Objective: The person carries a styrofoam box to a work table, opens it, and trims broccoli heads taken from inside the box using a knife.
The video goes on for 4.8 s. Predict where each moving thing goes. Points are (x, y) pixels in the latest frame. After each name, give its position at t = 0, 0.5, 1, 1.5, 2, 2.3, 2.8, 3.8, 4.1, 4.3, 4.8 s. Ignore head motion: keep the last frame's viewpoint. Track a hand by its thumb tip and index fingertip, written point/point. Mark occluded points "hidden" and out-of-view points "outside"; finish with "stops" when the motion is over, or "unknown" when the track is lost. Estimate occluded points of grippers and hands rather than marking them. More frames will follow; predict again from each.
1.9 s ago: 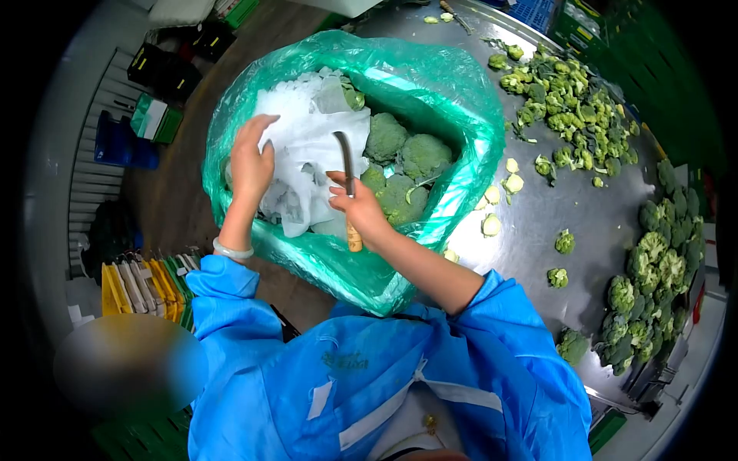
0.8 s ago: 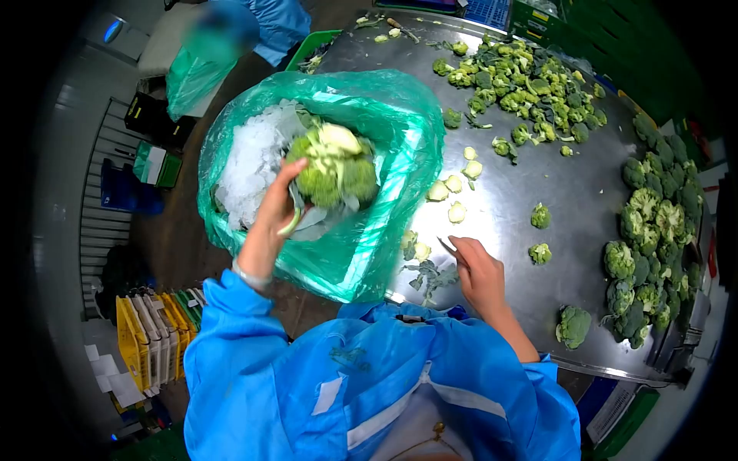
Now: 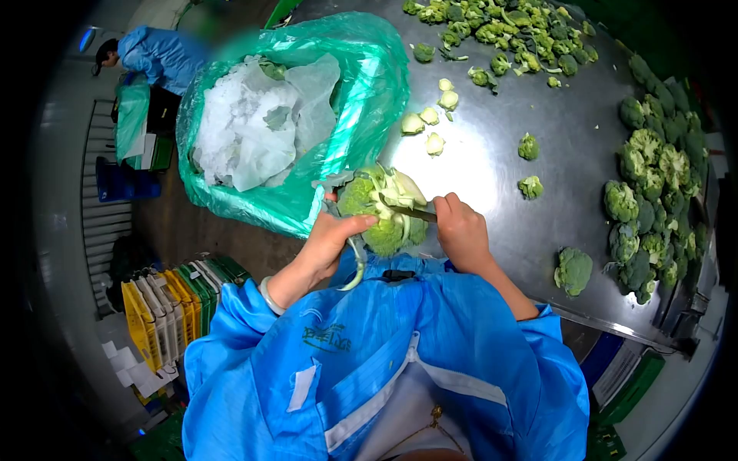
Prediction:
curved knife with wooden handle: (420, 213) (445, 209) (454, 235) (487, 245) (493, 235) (493, 235) (509, 233) (515, 274) (530, 267) (518, 260) (507, 264)
broccoli head: (382, 210) (359, 202) (411, 225) (450, 225) (470, 222) (483, 222) (493, 220) (521, 235) (482, 208) (474, 214) (467, 220)
left hand: (372, 218)/(357, 183) (348, 211)/(340, 185) (415, 236)/(401, 186) (454, 243)/(430, 191) (474, 227)/(459, 180) (495, 221)/(478, 189) (500, 212)/(484, 189) (495, 262)/(534, 195) (447, 191)/(465, 194) (442, 195)/(455, 202) (442, 179)/(467, 214)
right hand: (442, 217)/(441, 214) (456, 230)/(454, 225) (481, 234)/(476, 225) (508, 252)/(509, 250) (509, 248)/(510, 248) (489, 255)/(486, 245) (506, 247)/(501, 239) (533, 239)/(511, 240) (537, 272)/(543, 253) (529, 271)/(529, 254) (522, 270)/(524, 252)

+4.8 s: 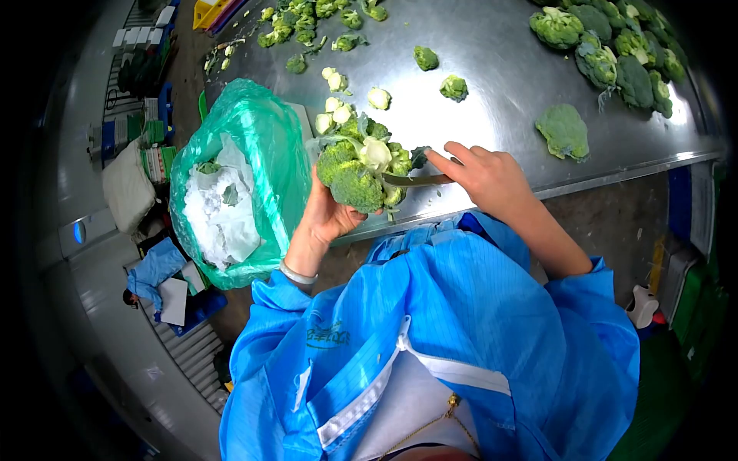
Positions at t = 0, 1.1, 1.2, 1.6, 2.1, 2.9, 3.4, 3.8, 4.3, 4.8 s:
curved knife with wooden handle: (429, 180) (425, 189) (424, 189) (431, 185) (438, 169) (495, 139) (628, 58) (411, 112) (314, 167) (358, 158)
broccoli head: (362, 171) (377, 189) (378, 191) (385, 190) (396, 169) (459, 140) (632, 16) hidden hidden hidden
broccoli head: hidden hidden hidden hidden hidden hidden hidden (262, 189) (230, 187) (195, 185)
left hand: (318, 158)/(371, 164) (356, 216)/(358, 160) (357, 219)/(361, 161) (366, 201)/(372, 161) (389, 177)/(372, 134) (456, 172)/(439, 102) (269, 156)/(264, 142) (230, 206)/(224, 206) (282, 175)/(283, 165) (185, 204)/(186, 189)
right hand: (456, 172)/(435, 155) (458, 183)/(443, 175) (458, 182)/(446, 175) (461, 181)/(454, 174) (456, 186)/(443, 179) (486, 140)/(482, 128) (644, 41)/(630, 31) (392, 118)/(393, 111) (305, 176)/(307, 173) (350, 183)/(349, 168)

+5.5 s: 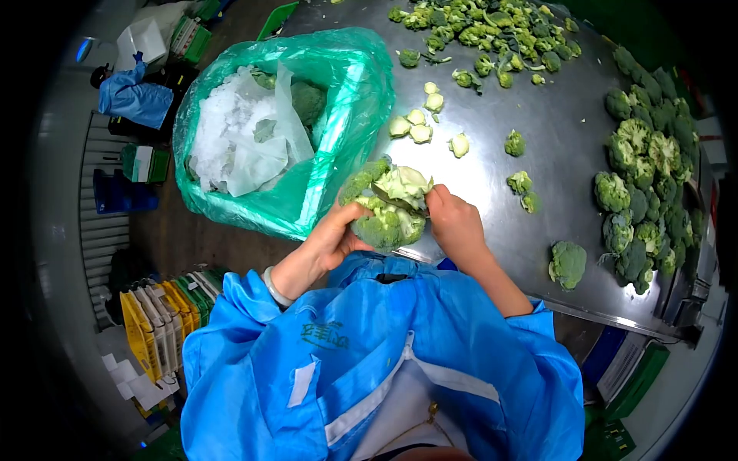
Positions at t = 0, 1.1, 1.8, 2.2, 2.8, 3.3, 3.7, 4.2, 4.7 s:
curved knife with wooden handle: (413, 209) (482, 231) (617, 203) (474, 222) (445, 206) (385, 185) (448, 216) (416, 210) (425, 198)
broccoli head: (386, 205) (453, 197) (611, 189) hidden hidden hidden hidden hidden hidden
broccoli head: (307, 101) (307, 101) (307, 101) (303, 150) (287, 116) (360, 180) (338, 199) (360, 193) (363, 195)
left hand: (366, 211)/(369, 191) (447, 224)/(438, 159) (308, 140)/(315, 129) (295, 183)/(310, 169) (274, 130)/(262, 94) (340, 171)/(360, 171) (334, 200)/(333, 176) (364, 207)/(340, 171) (366, 211)/(346, 171)
right hand: (436, 209)/(433, 202) (464, 226)/(488, 191) (615, 184)/(612, 179) (460, 215)/(461, 211) (427, 210)/(427, 204) (415, 181)/(403, 153) (461, 216)/(456, 210) (448, 208)/(435, 185) (452, 208)/(440, 188)

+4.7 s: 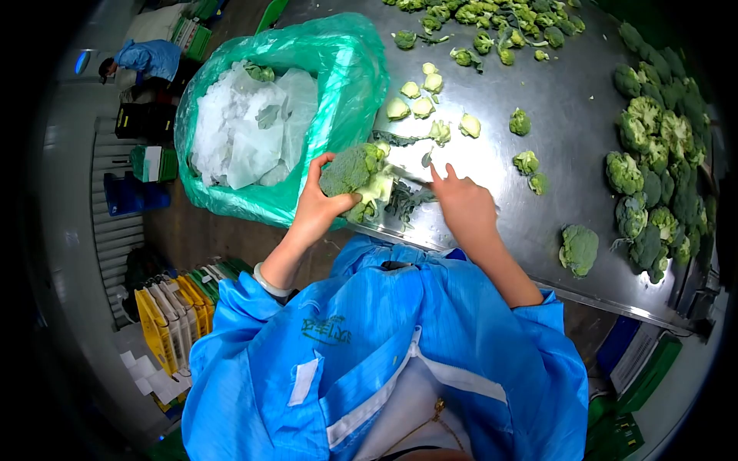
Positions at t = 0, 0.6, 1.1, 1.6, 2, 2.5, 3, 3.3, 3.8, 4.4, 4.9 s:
curved knife with wooden handle: (420, 181) (468, 166) (551, 237) (555, 133) (289, 87) (237, 75) (259, 82) (279, 76) (283, 96) (291, 131) (387, 127)
white liner sheet with crushed ice: (251, 127) (251, 127) (251, 127) (251, 127) (251, 127) (248, 131) (248, 132) (260, 137) (270, 136) stops
broccoli head: (357, 180) (335, 159) (562, 192) hidden hidden hidden hidden hidden hidden hidden hidden
broccoli head: hidden hidden hidden hidden hidden hidden hidden hidden (216, 148) (227, 136) (335, 157)
left hand: (356, 196)/(335, 156) (338, 179)/(326, 147) (446, 208)/(453, 150) (230, 147)/(204, 140) (235, 146)/(227, 139) (181, 164)/(179, 161) (193, 160)/(189, 157) (193, 144)/(195, 141) (211, 144)/(201, 142) (202, 144)/(211, 131) (332, 198)/(317, 157)
right hand: (449, 191)/(435, 169) (455, 192)/(456, 185) (573, 204)/(566, 201) (533, 119)/(537, 109) (283, 116)/(280, 104) (240, 90)/(242, 79) (267, 91)/(263, 86) (280, 81)/(276, 77) (288, 78)/(279, 67) (284, 158)/(279, 128) (346, 148)/(371, 131)

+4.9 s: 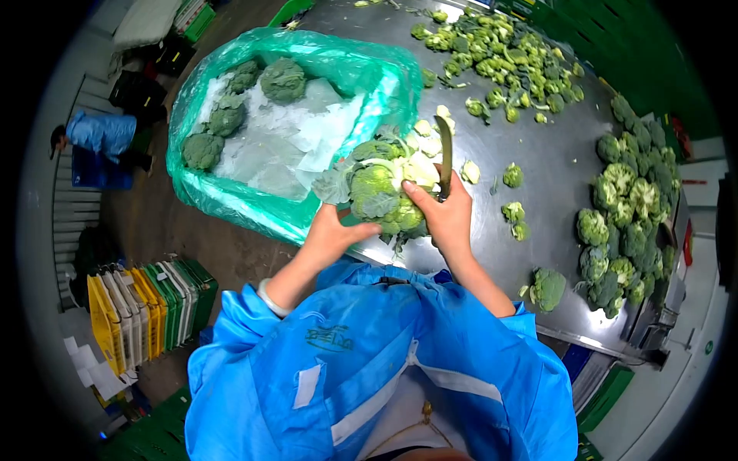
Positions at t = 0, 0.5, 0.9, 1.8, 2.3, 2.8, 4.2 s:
curved knife with wooden handle: (445, 173) (435, 249) (442, 237) (458, 235) (509, 238) (556, 241) hidden
broccoli head: (386, 188) (399, 240) (400, 243) (413, 231) (452, 253) (457, 235) (489, 220)
left hand: (378, 227)/(360, 182) (390, 240)/(391, 220) (399, 261)/(384, 216) (407, 256)/(403, 199) (441, 266)/(449, 215) (454, 246)/(443, 201) (476, 254)/(479, 182)
right hand: (407, 183)/(424, 171) (457, 251)/(453, 243) (457, 250)/(457, 249) (477, 258)/(473, 247) (473, 250)/(478, 226) (536, 229)/(542, 228) (509, 269)/(505, 261)

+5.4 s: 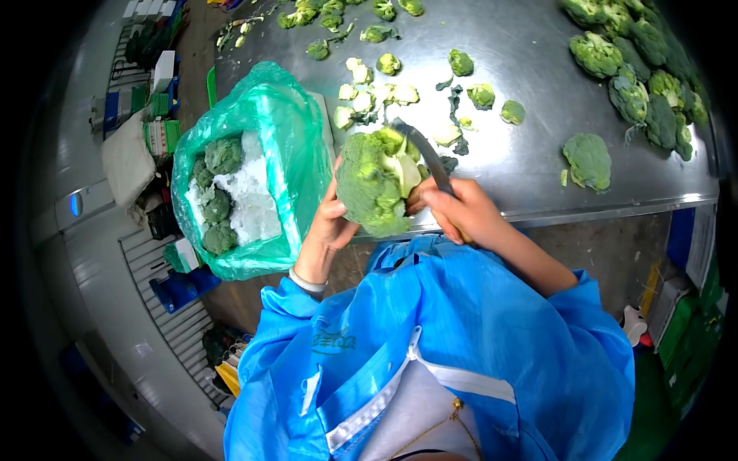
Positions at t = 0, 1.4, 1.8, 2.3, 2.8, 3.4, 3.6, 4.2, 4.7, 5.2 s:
curved knife with wooden handle: (438, 173) (438, 191) (426, 192) (418, 211) (421, 199) (425, 188) (478, 158) (588, 143) (498, 151) (388, 169)
broccoli head: (378, 180) (406, 181) (411, 191) (406, 213) (416, 208) (417, 193) (417, 183) (603, 113) (667, 96) (592, 70)
left hand: (342, 205)/(358, 157) (333, 161)/(376, 167) (337, 165)/(376, 176) (339, 181)/(372, 198) (351, 182)/(383, 199) (364, 176)/(378, 182) (364, 176)/(357, 160) (408, 179)/(403, 143) (231, 193)/(228, 184) (212, 157)/(197, 159)
right hand: (425, 201)/(415, 203) (476, 183)/(458, 165) (465, 189)/(460, 181) (453, 202)/(451, 195) (453, 195)/(453, 190) (444, 210)/(437, 205) (464, 175)/(460, 168) (588, 116)/(577, 124) (637, 74)/(643, 74) (385, 187)/(378, 175)

